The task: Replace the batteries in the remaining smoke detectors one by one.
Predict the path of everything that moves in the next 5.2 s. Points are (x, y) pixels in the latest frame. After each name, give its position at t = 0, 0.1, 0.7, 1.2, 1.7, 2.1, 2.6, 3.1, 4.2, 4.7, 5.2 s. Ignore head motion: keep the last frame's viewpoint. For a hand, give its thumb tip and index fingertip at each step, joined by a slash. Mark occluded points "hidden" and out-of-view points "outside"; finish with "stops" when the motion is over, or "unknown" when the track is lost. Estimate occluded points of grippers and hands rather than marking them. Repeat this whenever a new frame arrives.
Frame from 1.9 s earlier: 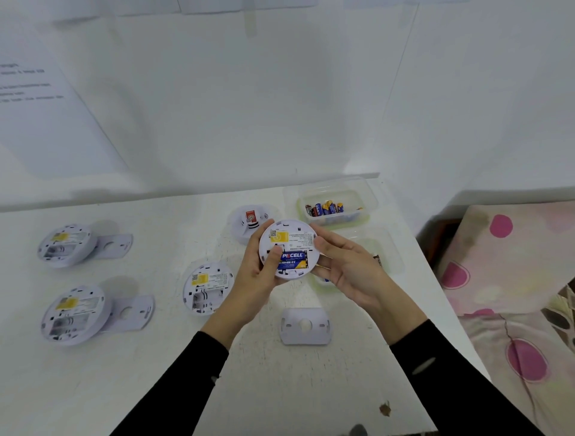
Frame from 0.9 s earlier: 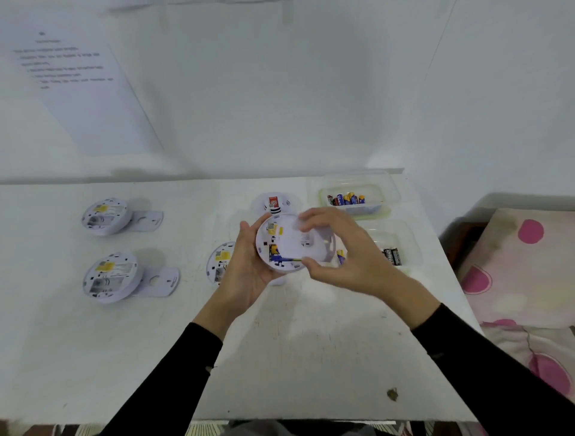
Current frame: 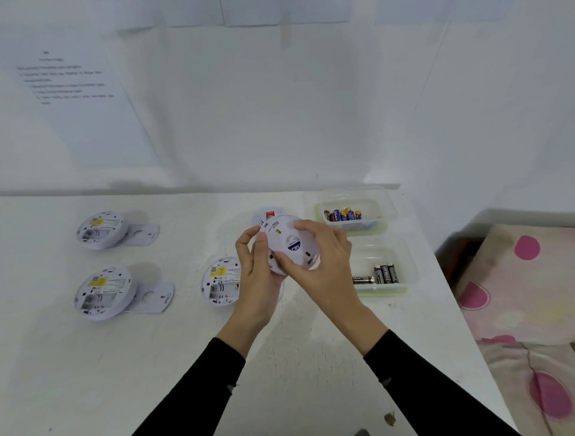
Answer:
white round smoke detector: (286, 245) (285, 244) (283, 244) (284, 245) (282, 246) (267, 238) (203, 225) (195, 234) (208, 229) stops
white round smoke detector: (102, 230) (102, 230) (102, 230) (102, 230) (102, 230) (102, 230) (102, 230) (102, 230) (99, 228) (91, 227) (201, 244)
white plastic mounting plate: (293, 243) (292, 243) (285, 242) (286, 243) (284, 245) (265, 239) hidden hidden hidden hidden hidden
white plastic mounting plate: (139, 235) (139, 235) (139, 235) (139, 235) (139, 235) (139, 235) (139, 235) (139, 235) (139, 235) (139, 234) (255, 271)
left hand: (262, 235)/(265, 226) (267, 235)/(266, 225) (259, 231)/(263, 218) (263, 237)/(264, 223) (263, 234)/(268, 226) (243, 225)/(252, 223) (133, 222)/(145, 211) (96, 233)/(105, 225) (110, 236)/(90, 226) (100, 240)/(70, 222) (212, 273)/(183, 235)
right hand: (277, 253)/(295, 225) (276, 252)/(293, 225) (305, 239)/(301, 233) (303, 235)/(300, 229) (301, 246)/(294, 233) (290, 230)/(277, 234) (203, 236)/(210, 228) (204, 250)/(201, 241) (129, 245)/(139, 216) (137, 242)/(139, 223) (249, 290)/(253, 264)

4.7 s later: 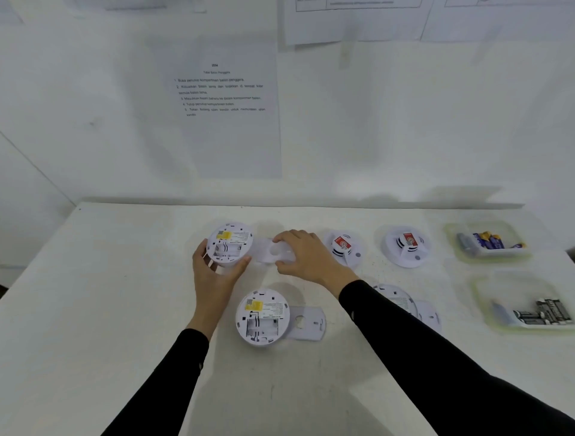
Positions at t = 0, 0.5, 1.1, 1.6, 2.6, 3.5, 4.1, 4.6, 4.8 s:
white round smoke detector: (230, 245) (381, 275) (472, 287) (469, 281) (474, 268) (488, 265) (472, 263) (480, 269) (484, 272)
white plastic mounting plate: (273, 252) (438, 306) (485, 367) stops
blue and yellow AA battery: hidden hidden hidden hidden (492, 287) (492, 281) (477, 279) (471, 280) (468, 280)
black AA battery: (526, 315) (526, 315) hidden hidden hidden (521, 313) (539, 277) (499, 283) (511, 284)
left hand: (248, 260)/(212, 240) (413, 310)/(359, 264) (514, 321)/(458, 263) (458, 274)/(457, 259) (462, 260)/(456, 245) (469, 256)/(485, 242) (459, 256)/(460, 240) (469, 264)/(467, 248) (474, 264)/(467, 251)
right hand: (279, 262)/(275, 241) (449, 329)/(446, 300) (534, 322)/(524, 316) (515, 291)/(508, 284) (517, 287)/(528, 287) (531, 315)/(521, 310) (545, 277)/(540, 275) (504, 287)/(492, 275) (497, 285)/(517, 266)

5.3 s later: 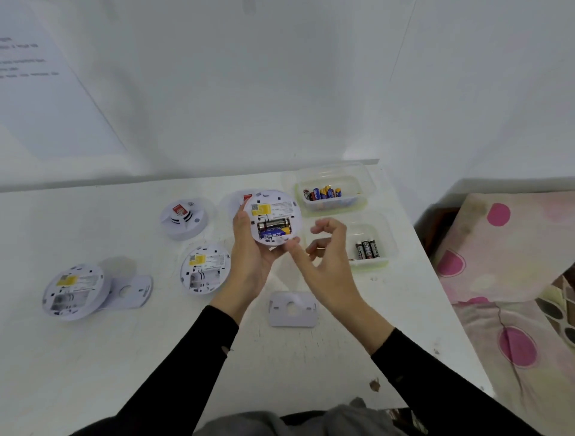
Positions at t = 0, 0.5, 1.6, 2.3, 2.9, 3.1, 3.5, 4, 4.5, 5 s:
white round smoke detector: (272, 218) (252, 235) (272, 224) (274, 222) (274, 225) (272, 227) (273, 226) (275, 222) (262, 226) (268, 224)
white plastic mounting plate: (293, 309) (294, 307) (276, 223) (277, 220) (276, 223) (273, 226) (273, 224) (277, 220) (263, 224) (270, 223)
blue and yellow AA battery: (275, 233) (255, 250) hidden hidden hidden hidden hidden hidden hidden hidden
black AA battery: (274, 224) (253, 242) hidden hidden hidden hidden hidden hidden hidden hidden
left hand: (245, 212)/(265, 205) (222, 230)/(241, 221) (255, 212)/(265, 205) (252, 213)/(256, 203) (251, 213)/(259, 204) (260, 214)/(262, 204) (258, 216)/(262, 207) (249, 213)/(256, 202) (232, 203)/(273, 204) (240, 207)/(256, 191)
right hand: (288, 242)/(313, 228) (296, 325)/(293, 294) (263, 244)/(278, 218) (294, 221)/(285, 217) (288, 226)/(282, 220) (284, 218)/(278, 216) (283, 215)/(280, 214) (290, 214)/(285, 210) (264, 251)/(279, 213) (251, 235)/(280, 206)

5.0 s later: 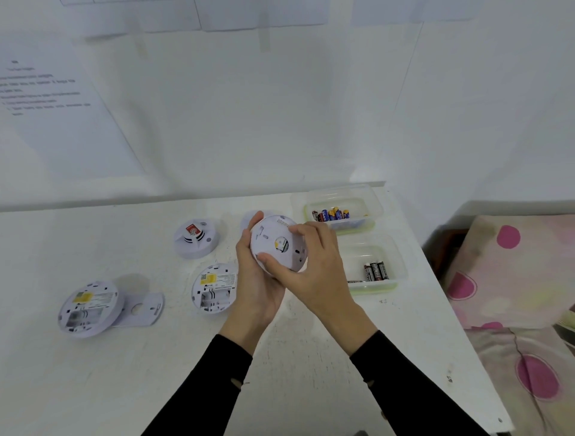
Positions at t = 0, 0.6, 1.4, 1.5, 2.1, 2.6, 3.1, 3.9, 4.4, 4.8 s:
white round smoke detector: (279, 245) (273, 245) (93, 240) (95, 244) (128, 238) stops
white round smoke detector: (91, 308) (91, 308) (91, 308) (91, 308) (91, 308) (91, 308) (93, 308) (271, 270) (288, 255) (292, 246)
white plastic mounting plate: (137, 309) (137, 309) (137, 309) (137, 309) (137, 309) (137, 309) (132, 310) (291, 339) (294, 336) (294, 336)
black AA battery: (355, 281) (355, 281) (355, 281) (355, 281) (355, 281) (355, 281) (355, 281) (355, 281) (352, 282) (340, 235)
left hand: (252, 228)/(268, 213) (249, 231)/(267, 217) (104, 240)/(70, 224) (114, 251)/(78, 227) (136, 253)/(114, 219) (118, 262)/(102, 226) (84, 342)/(88, 279) (276, 307)/(265, 243) (300, 288)/(280, 230) (306, 278)/(280, 220)
right hand: (263, 256)/(291, 228) (259, 250)/(289, 232) (119, 313)/(129, 288) (115, 328)/(134, 289) (127, 324)/(139, 283) (130, 325)/(137, 284) (127, 329)/(123, 290) (290, 355)/(290, 322) (346, 281)/(343, 277) (341, 228)/(336, 215)

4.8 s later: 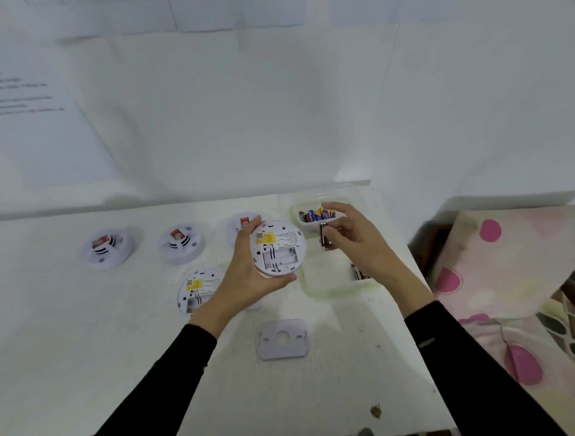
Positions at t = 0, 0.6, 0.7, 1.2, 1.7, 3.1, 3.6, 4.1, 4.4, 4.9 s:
white round smoke detector: (278, 248) (283, 238) (285, 238) (279, 228) (288, 238) (290, 240) (289, 233) (298, 244) (300, 245) (302, 249)
black AA battery: (324, 236) (304, 240) (303, 245) (285, 241) (292, 251) (294, 254) (298, 239) (304, 255) (302, 259) (305, 262)
black AA battery: (357, 272) hidden hidden hidden (357, 271) (323, 267) (316, 251) (300, 231) (297, 246) (304, 254)
left hand: (292, 280)/(264, 222) (304, 265)/(268, 212) (305, 266)/(270, 212) (303, 256)/(263, 206) (305, 272)/(277, 213) (306, 269)/(281, 215) (310, 247)/(272, 212) (311, 269)/(290, 217) (313, 272)/(293, 218) (292, 252)/(290, 224)
right hand: (325, 229)/(320, 216) (300, 244)/(301, 229) (293, 246)/(307, 239) (308, 237)/(291, 226) (353, 250)/(353, 253) (310, 238)/(306, 221) (322, 221)/(312, 241) (302, 235)/(292, 224) (299, 246)/(287, 232) (324, 242)/(312, 228)

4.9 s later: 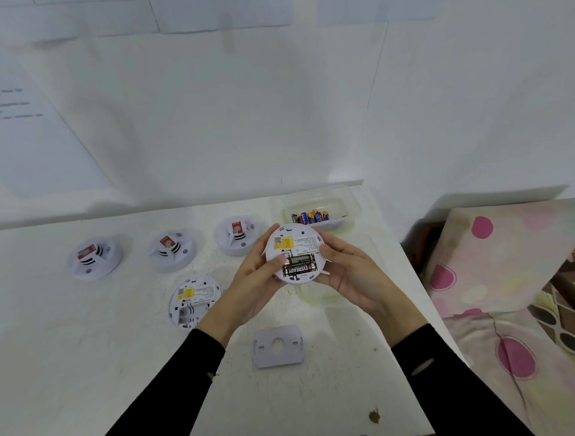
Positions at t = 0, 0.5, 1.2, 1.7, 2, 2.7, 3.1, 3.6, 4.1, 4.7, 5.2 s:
white round smoke detector: (296, 253) (278, 247) (244, 248) (259, 235) (260, 235) (257, 243) (188, 270) (73, 323) (83, 328) (88, 324) (88, 324)
white round smoke detector: (195, 302) (195, 302) (195, 302) (195, 302) (195, 302) (195, 302) (195, 302) (195, 302) (195, 302) (196, 304) (242, 282)
white plastic mounting plate: (279, 346) (279, 346) (277, 303) (260, 233) (261, 232) (256, 242) (188, 280) hidden hidden hidden hidden
black AA battery: (299, 268) (283, 262) (253, 263) hidden hidden hidden hidden hidden hidden hidden hidden
black AA battery: (298, 259) (282, 253) (249, 255) hidden hidden hidden hidden hidden hidden hidden hidden
left hand: (285, 258)/(283, 228) (265, 250)/(259, 224) (213, 248)/(232, 234) (232, 233)/(243, 222) (238, 223)/(247, 212) (235, 225)/(248, 220) (133, 247)/(186, 262) (54, 325)/(64, 309) (61, 330)/(65, 333) (204, 344)/(182, 279) (259, 311)/(227, 258)
right hand: (318, 247)/(305, 233) (325, 254)/(316, 240) (277, 327)/(284, 294) (251, 253)/(269, 221) (277, 219)/(287, 203) (274, 242)/(268, 226) (202, 271)/(199, 246) (124, 342)/(91, 337) (116, 350)/(100, 319) (252, 326)/(239, 302) (317, 286)/(300, 278)

